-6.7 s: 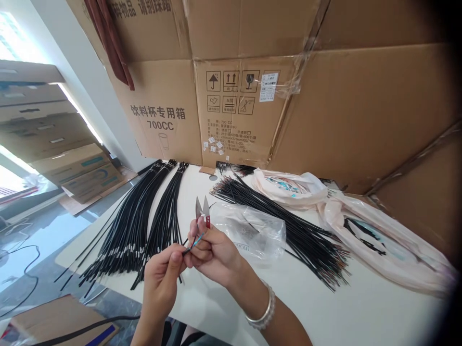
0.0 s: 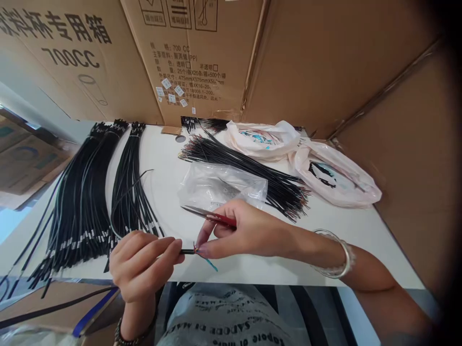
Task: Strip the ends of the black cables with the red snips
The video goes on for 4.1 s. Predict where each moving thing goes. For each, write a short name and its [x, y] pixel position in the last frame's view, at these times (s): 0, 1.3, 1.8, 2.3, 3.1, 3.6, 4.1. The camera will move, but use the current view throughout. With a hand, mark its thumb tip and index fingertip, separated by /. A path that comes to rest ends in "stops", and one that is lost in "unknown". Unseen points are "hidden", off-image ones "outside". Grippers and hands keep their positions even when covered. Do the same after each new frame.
red snips: [213, 217] [221, 188] [216, 203] [215, 193] [222, 219] [239, 241] hidden
black cable: [186, 252] [183, 216] [183, 217] [181, 223] [176, 250] [179, 245] [181, 223]
blue foil strip: [209, 262] [210, 210] hidden hidden [195, 246] [197, 239] [199, 217]
left hand: [180, 250]/[180, 251] [179, 213]/[183, 219] [180, 214]/[183, 219] [179, 221]/[181, 224] [170, 240]/[175, 242] [173, 239]/[175, 241] [175, 224]/[178, 224]
right hand: [194, 270]/[198, 254] [198, 205]/[202, 211] [196, 215]/[205, 216] [191, 232]/[199, 220] [197, 256]/[199, 258] [216, 240]/[209, 242] unknown

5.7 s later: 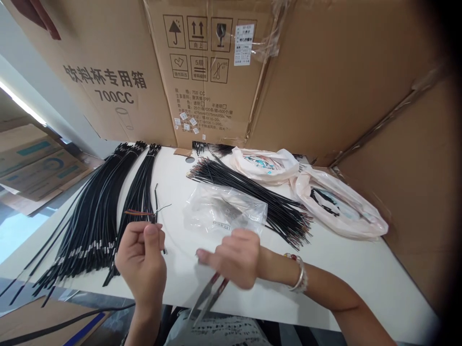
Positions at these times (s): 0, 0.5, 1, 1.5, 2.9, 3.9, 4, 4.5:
red snips: [211, 293] [203, 274] [195, 254] [188, 236] [349, 171] [328, 212] [328, 210] [305, 213]
black cable: [154, 217] [155, 226] [163, 227] [166, 240] [246, 173] [273, 192] [273, 192] hidden
bundle of stripped black cables: [253, 191] [253, 191] [253, 191] [253, 191] [253, 191] [253, 191] [253, 191] [262, 189]
left hand: [153, 224]/[159, 233] [152, 229]/[156, 232] [160, 233]/[163, 234] [170, 233]/[173, 236] [174, 174]/[183, 172] [238, 180]/[236, 177] [237, 180]/[236, 177] [216, 182]/[217, 179]
right hand: [207, 253]/[208, 255] [275, 153]/[282, 155] [272, 155]/[276, 153] [180, 238]/[160, 214] [322, 157]/[313, 167] [307, 206]/[311, 212] [308, 204]/[311, 209] unknown

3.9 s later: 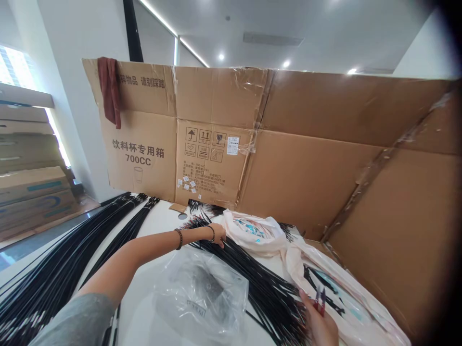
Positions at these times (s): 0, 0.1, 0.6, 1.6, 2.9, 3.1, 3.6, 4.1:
red snips: [320, 302] [319, 298] [296, 300] [257, 303] hidden hidden hidden hidden
bundle of stripped black cables: [253, 274] [253, 274] [243, 260] [244, 259] [241, 258] [240, 257] [237, 256] [244, 264]
left hand: [226, 245]/[225, 240] [225, 245]/[225, 240] [203, 243]/[205, 240] [203, 237]/[199, 235] [206, 252]/[220, 233] stops

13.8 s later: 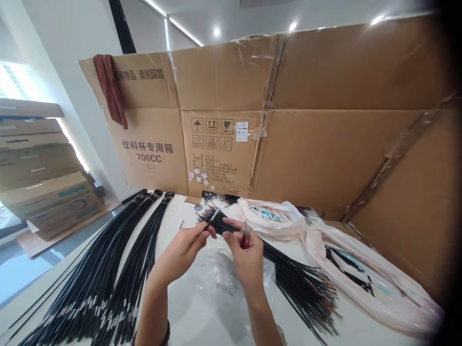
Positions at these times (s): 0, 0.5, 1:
black cable: [208, 225] [219, 224] [222, 218]
left hand: [209, 232]/[213, 243] [216, 229]/[219, 234] [220, 225]/[222, 230]
right hand: [222, 228]/[221, 222] [238, 228]/[242, 205] [239, 224]/[244, 204]

